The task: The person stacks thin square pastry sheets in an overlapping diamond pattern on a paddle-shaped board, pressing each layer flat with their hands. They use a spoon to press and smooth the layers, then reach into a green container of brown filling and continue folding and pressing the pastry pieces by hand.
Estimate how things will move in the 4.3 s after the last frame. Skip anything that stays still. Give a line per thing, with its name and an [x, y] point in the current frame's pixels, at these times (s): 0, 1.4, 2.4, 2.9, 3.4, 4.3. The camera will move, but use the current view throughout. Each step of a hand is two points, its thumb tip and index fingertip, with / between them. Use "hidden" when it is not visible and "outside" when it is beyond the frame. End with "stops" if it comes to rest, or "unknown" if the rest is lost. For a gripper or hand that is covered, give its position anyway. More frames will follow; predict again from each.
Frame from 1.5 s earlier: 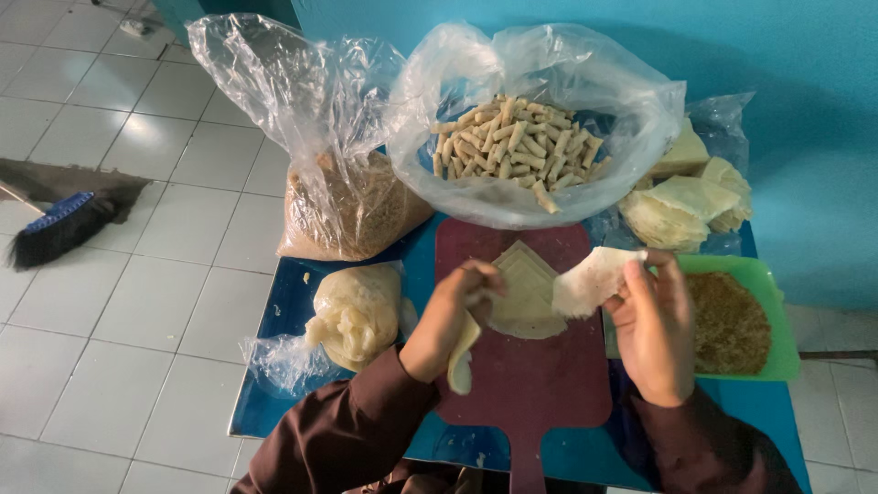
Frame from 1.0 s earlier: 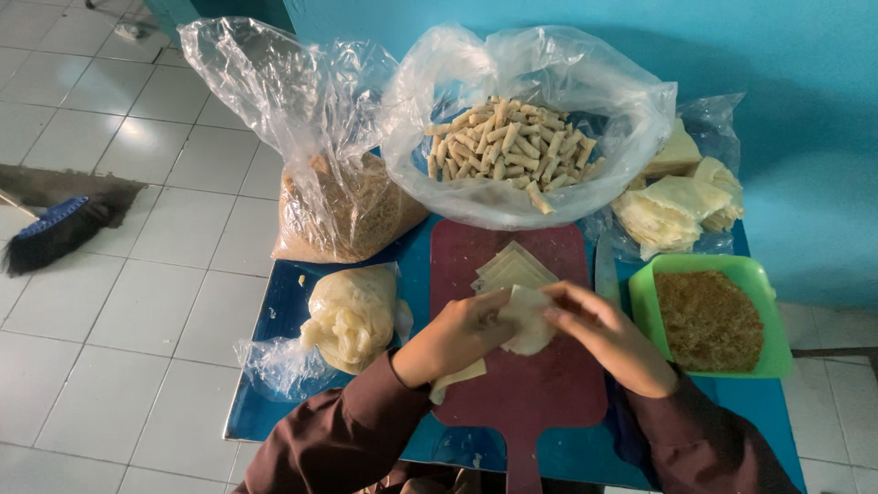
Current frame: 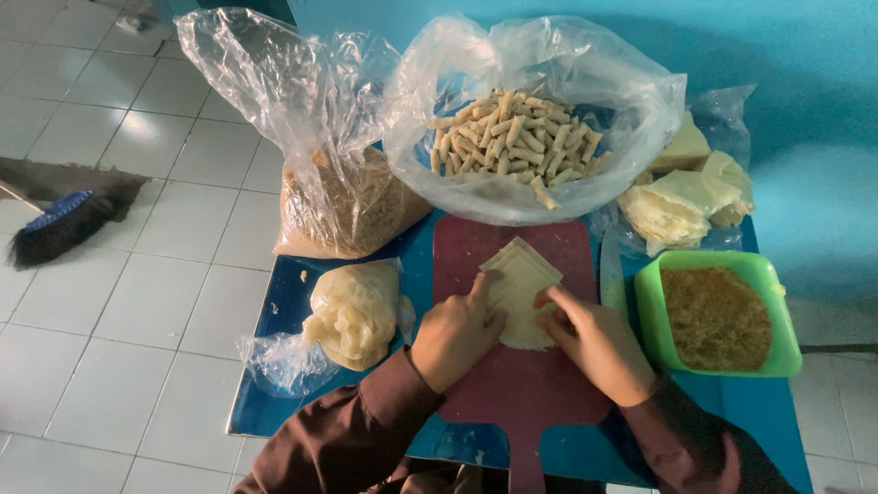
thin pastry sheet: hidden hidden [585, 276] [537, 313] [523, 337] [518, 325]
small bunch of pastry sheets: hidden [542, 287] [488, 295] [461, 369] hidden hidden
left hand: [503, 315]/[494, 275] [519, 295]/[535, 288] [464, 269]/[471, 263] [522, 317]/[530, 297] [506, 332]/[516, 308] [497, 327]/[490, 284]
right hand: [539, 321]/[541, 302] [557, 312]/[561, 296] [649, 269]/[629, 266] [578, 299]/[566, 267] [544, 335]/[554, 334] [540, 328]/[547, 313]

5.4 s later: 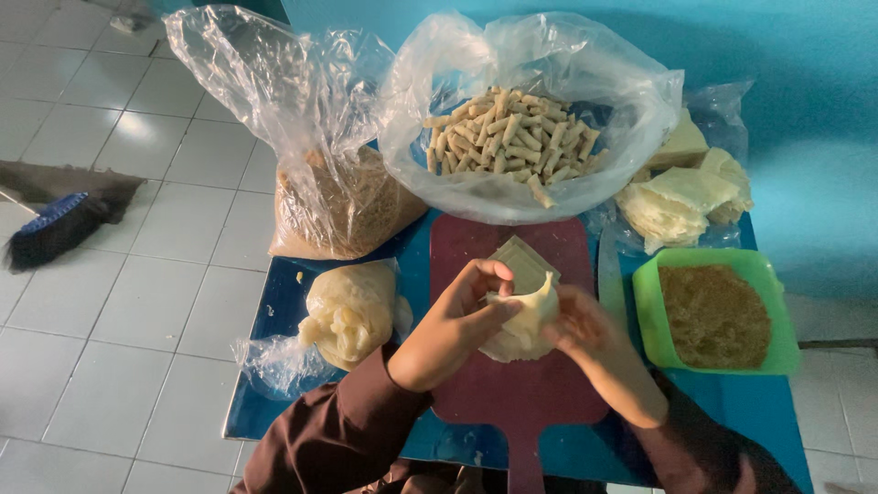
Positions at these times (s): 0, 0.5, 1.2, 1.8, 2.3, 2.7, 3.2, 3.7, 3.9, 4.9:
thin pastry sheet: hidden hidden [546, 327] [599, 283] [530, 336] [520, 341] stops
small bunch of pastry sheets: [524, 313] [526, 308] [522, 336] [471, 357] [451, 386] hidden hidden hidden hidden [540, 315]
left hand: [512, 309]/[512, 282] [520, 313]/[529, 304] [528, 326]/[536, 296] [485, 284]/[513, 289] [521, 343]/[531, 303] [500, 349]/[518, 303] [497, 349]/[493, 281] [493, 349]/[480, 279] [506, 333]/[478, 268] [521, 316]/[538, 303]
right hand: [550, 330]/[544, 300] [549, 336]/[554, 321] [572, 317]/[563, 318] [659, 282]/[642, 270] [560, 325]/[542, 309] [540, 344]/[541, 326] [543, 348]/[547, 328] [541, 346]/[546, 323] [544, 346]/[544, 314] [548, 340]/[556, 321]

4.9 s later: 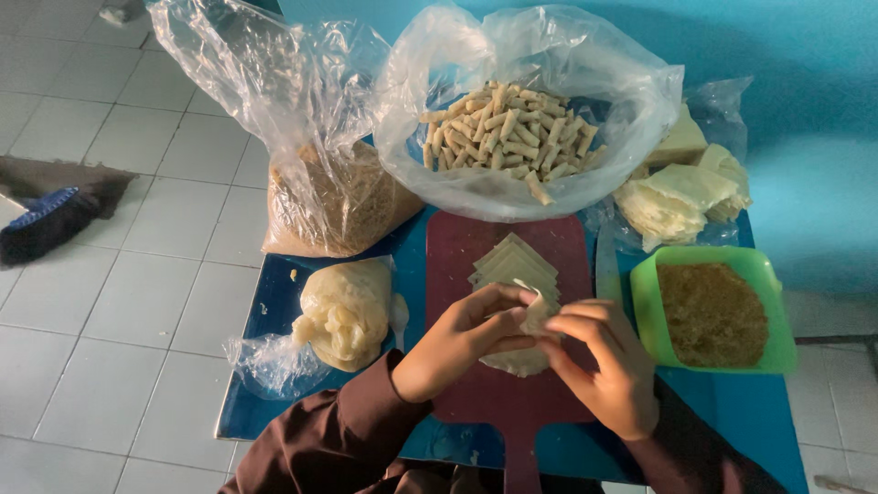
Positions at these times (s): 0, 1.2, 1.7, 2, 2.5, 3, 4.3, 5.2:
thin pastry sheet: hidden [564, 299] [524, 353] [517, 350] [516, 346] hidden hidden hidden
small bunch of pastry sheets: [536, 313] [477, 358] [452, 395] [462, 387] [480, 374] [498, 360] [518, 364] [519, 360]
left hand: [517, 313]/[535, 300] [499, 290]/[521, 321] [506, 350]/[521, 316] [499, 349]/[507, 309] [500, 344]/[479, 289] [508, 325]/[526, 296] [493, 358]/[475, 313] [495, 351]/[486, 307]
right hand: [545, 337]/[553, 318] [590, 307]/[587, 295] [542, 346]/[541, 341] [537, 350]/[543, 330] [535, 351]/[544, 326] [516, 386]/[506, 366] [544, 367]/[538, 346] [545, 363]/[542, 343]

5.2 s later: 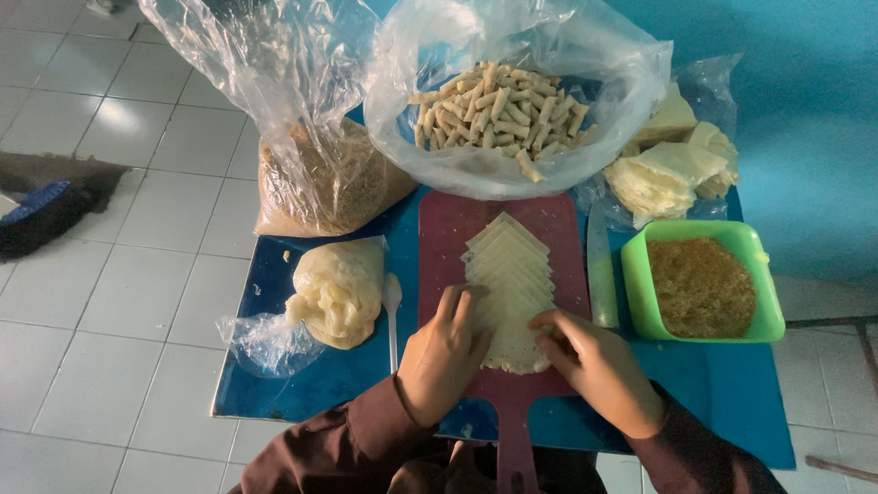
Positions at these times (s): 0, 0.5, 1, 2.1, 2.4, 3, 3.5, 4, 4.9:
white plastic spoon: [392, 312] [392, 312] [392, 312] [559, 281] [557, 278] [548, 305] [543, 318] [555, 322] [537, 317]
small plastic bag of pale yellow paste: [338, 292] [338, 292] [338, 292] [361, 289] [364, 289] stops
left hand: [489, 333]/[480, 289] [481, 345]/[495, 318] [428, 371]/[433, 342] [414, 302]/[411, 287] [438, 318]/[425, 283] [445, 309]/[452, 290] [465, 345]/[499, 320] [470, 346]/[499, 326] [474, 353]/[502, 339]
right hand: [539, 344]/[536, 325] [553, 351]/[538, 330] [558, 347]/[561, 338] [575, 315]/[575, 299] [594, 310]/[589, 301] [571, 324]/[565, 307] [565, 332]/[559, 312] [578, 329]/[572, 321] [585, 340]/[547, 318]

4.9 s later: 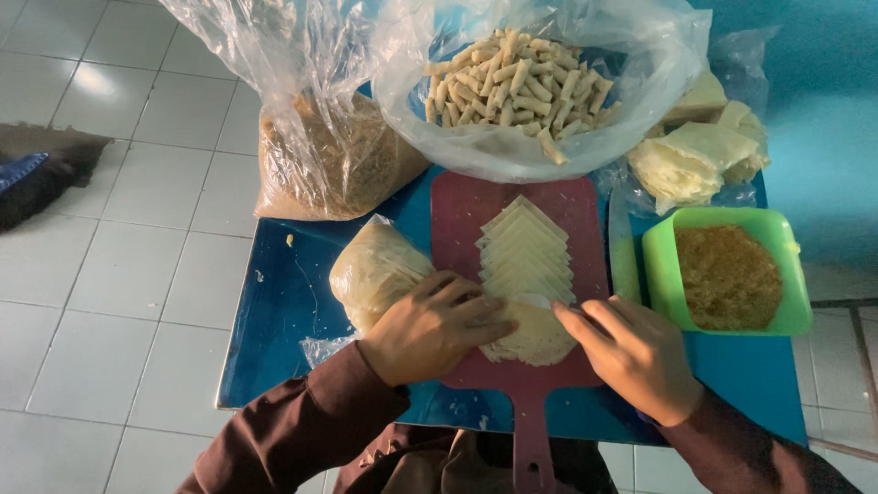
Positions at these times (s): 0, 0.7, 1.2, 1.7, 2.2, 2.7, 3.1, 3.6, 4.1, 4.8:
white plastic spoon: [551, 305] [556, 275] [563, 286] [551, 293] [554, 274] [557, 258] [561, 240] [564, 254] [555, 265] [558, 236]
left hand: [482, 339]/[512, 326] [478, 341]/[512, 326] [478, 343]/[514, 326] [481, 341]/[513, 323] [479, 343]/[515, 325] [479, 344]/[514, 326] [477, 343]/[516, 321] [480, 344]/[509, 271] stops
right hand: [595, 326]/[558, 304] [589, 293]/[567, 272] [591, 299]/[575, 285] [584, 304]/[562, 286] [585, 291]/[560, 273] [587, 274]/[566, 257] [583, 256]/[570, 238] [586, 260]/[575, 254] [583, 268]/[568, 258] [576, 240]/[564, 234]

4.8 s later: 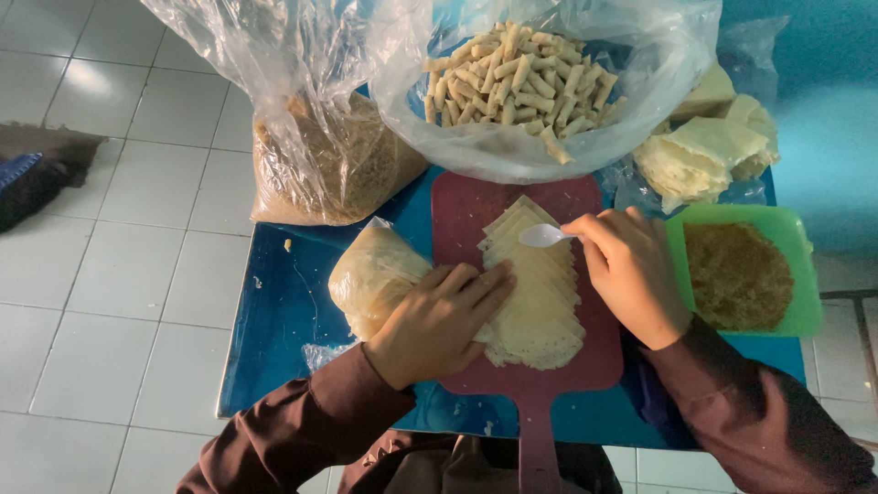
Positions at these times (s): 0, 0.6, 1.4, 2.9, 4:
white plastic spoon: [561, 235] [554, 233] [556, 223] [564, 255] [523, 267]
left hand: [480, 341]/[513, 274] [478, 340]/[512, 272] [471, 336]/[509, 272] [505, 256]/[508, 225] [502, 261]/[498, 244]
right hand: [580, 238]/[568, 232] [579, 243]/[561, 234] [579, 236]/[564, 225] [585, 278]/[576, 253] [550, 307]/[534, 277]

